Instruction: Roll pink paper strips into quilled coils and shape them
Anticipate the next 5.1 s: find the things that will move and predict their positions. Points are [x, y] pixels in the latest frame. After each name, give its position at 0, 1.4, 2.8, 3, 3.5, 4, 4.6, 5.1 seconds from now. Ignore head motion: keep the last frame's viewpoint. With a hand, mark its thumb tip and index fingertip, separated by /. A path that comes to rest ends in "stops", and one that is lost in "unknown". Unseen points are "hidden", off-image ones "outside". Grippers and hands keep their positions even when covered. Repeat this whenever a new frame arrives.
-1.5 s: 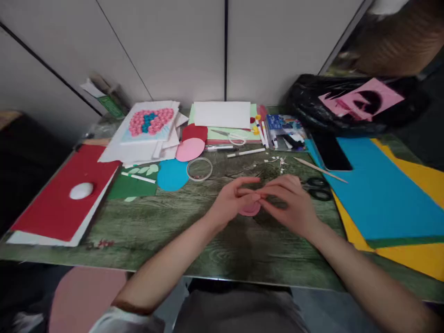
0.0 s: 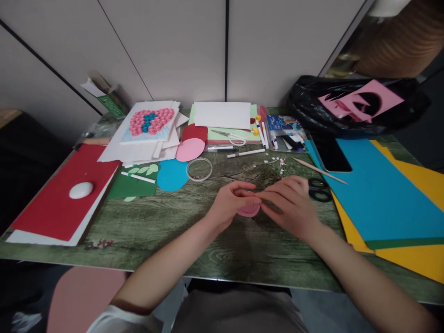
left hand: [261, 201]/[254, 188] [262, 200]/[256, 188] [262, 197]/[257, 182] [262, 196]/[258, 180] [263, 202]/[256, 187] [262, 198]/[259, 180] [264, 200]/[257, 181] [262, 198]/[257, 184]

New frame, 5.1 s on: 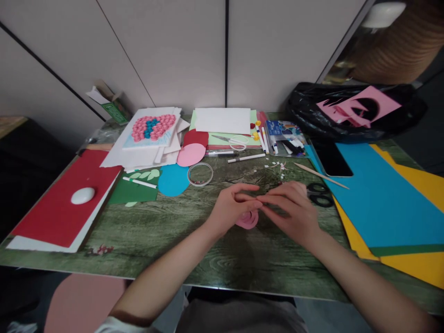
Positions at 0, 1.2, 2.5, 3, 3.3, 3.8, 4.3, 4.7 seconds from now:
left hand: [263, 204]/[258, 190] [257, 199]/[260, 193] [264, 206]/[259, 194] [263, 203]/[257, 192] [262, 203]/[257, 194] [263, 205]/[257, 189] [264, 206]/[252, 185] [261, 203]/[248, 177]
right hand: [263, 205]/[259, 200] [274, 199]/[272, 194] [270, 204]/[268, 202] [266, 203]/[265, 201] [266, 202]/[263, 199] [264, 206]/[258, 202] stops

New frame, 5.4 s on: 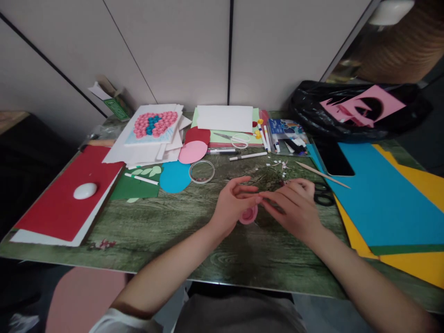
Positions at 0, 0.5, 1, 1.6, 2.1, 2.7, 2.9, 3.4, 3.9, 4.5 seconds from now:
left hand: [262, 200]/[250, 180] [260, 198]/[250, 182] [263, 202]/[255, 184] [264, 205]/[256, 188] [265, 203]/[257, 184] [264, 198]/[256, 189] [263, 198]/[255, 189] [267, 203]/[257, 192] [262, 198]/[258, 189] [263, 197]/[258, 187]

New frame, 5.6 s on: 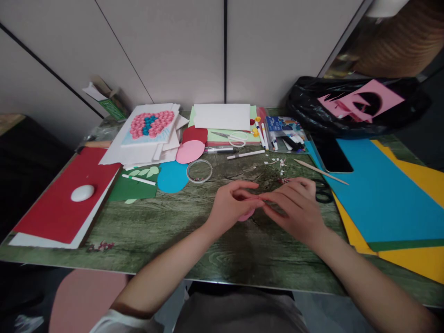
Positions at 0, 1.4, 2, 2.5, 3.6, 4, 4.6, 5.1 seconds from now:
pink spiral paper strip: [247, 214] [248, 212] [251, 206] [253, 197] [259, 197] stops
left hand: [265, 203]/[257, 188] [264, 201]/[259, 188] [265, 202]/[261, 184] [260, 198]/[263, 187] [258, 195]/[263, 186] [257, 196]/[264, 185] stops

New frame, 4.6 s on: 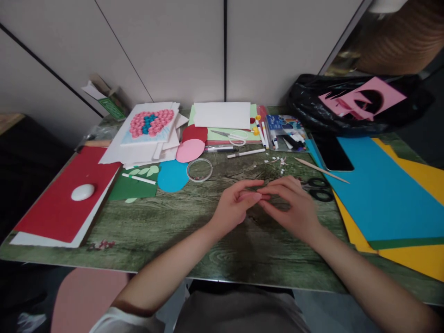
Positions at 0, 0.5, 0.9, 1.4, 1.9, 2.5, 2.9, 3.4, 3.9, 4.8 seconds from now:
left hand: [261, 195]/[263, 184] [259, 195]/[266, 182] [263, 200]/[266, 183] [265, 200]/[269, 181] [269, 204]/[264, 181] [265, 200]/[265, 178] [262, 195]/[259, 175] [267, 201]/[259, 178] [265, 198]/[258, 172] [267, 202]/[260, 177]

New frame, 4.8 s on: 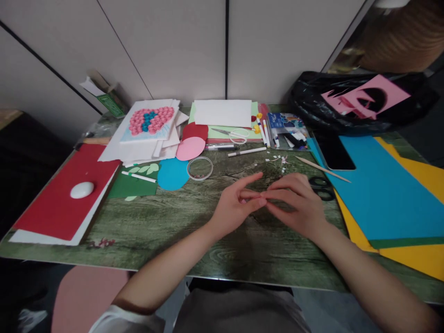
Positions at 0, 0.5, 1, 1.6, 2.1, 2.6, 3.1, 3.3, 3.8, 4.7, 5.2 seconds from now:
left hand: [268, 201]/[261, 175] [267, 196]/[263, 173] [263, 193]/[259, 172] [268, 201]/[261, 176] [268, 197]/[264, 172] [270, 203]/[263, 176] [269, 200]/[260, 170] [266, 198]/[257, 170] [266, 198]/[257, 172] [266, 196]/[260, 174] [269, 200]/[263, 177]

